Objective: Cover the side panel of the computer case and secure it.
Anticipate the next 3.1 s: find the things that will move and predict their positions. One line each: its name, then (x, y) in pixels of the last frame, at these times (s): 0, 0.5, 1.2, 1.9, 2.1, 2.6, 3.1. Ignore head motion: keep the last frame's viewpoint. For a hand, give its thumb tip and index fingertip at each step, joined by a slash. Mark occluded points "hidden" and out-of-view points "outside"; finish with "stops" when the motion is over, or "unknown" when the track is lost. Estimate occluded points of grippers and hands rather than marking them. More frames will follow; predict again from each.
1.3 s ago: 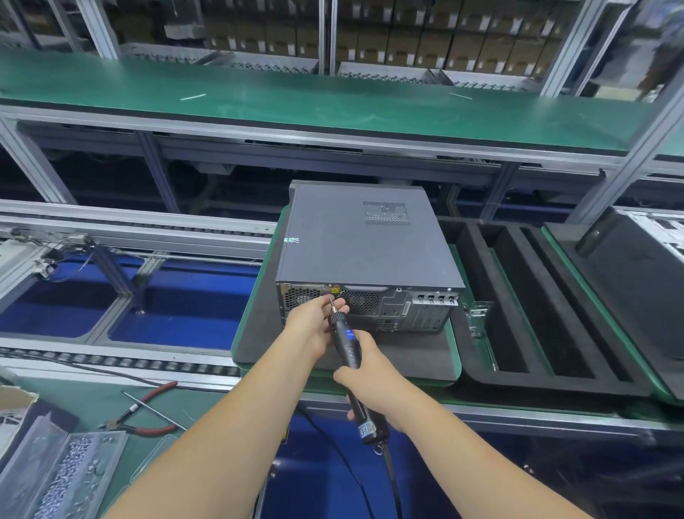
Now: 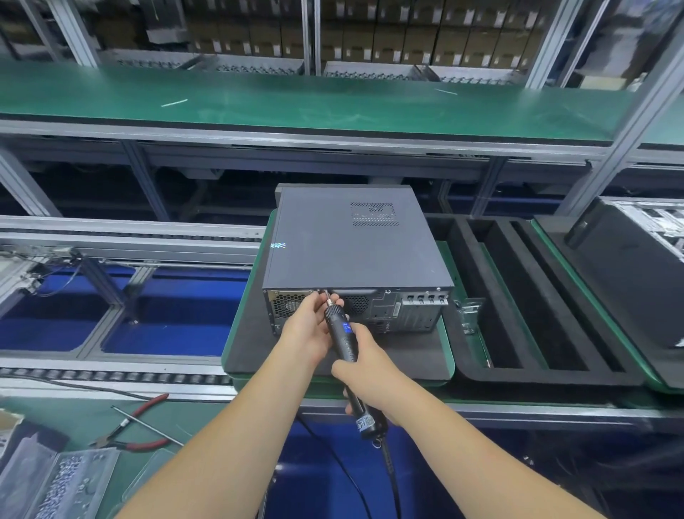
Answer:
black corded electric screwdriver: (352, 369) (352, 374) (344, 380) (334, 382) (319, 385) outside outside
left hand: (320, 296)/(330, 299) (323, 290)/(331, 296) (318, 295)/(331, 300) (311, 301)/(320, 307) (286, 316)/(288, 319) (148, 513)/(133, 516) outside
right hand: (336, 367)/(339, 326) (336, 373)/(337, 334) (328, 380)/(331, 339) (316, 383)/(322, 354) (298, 383)/(303, 362) outside/(170, 511) outside

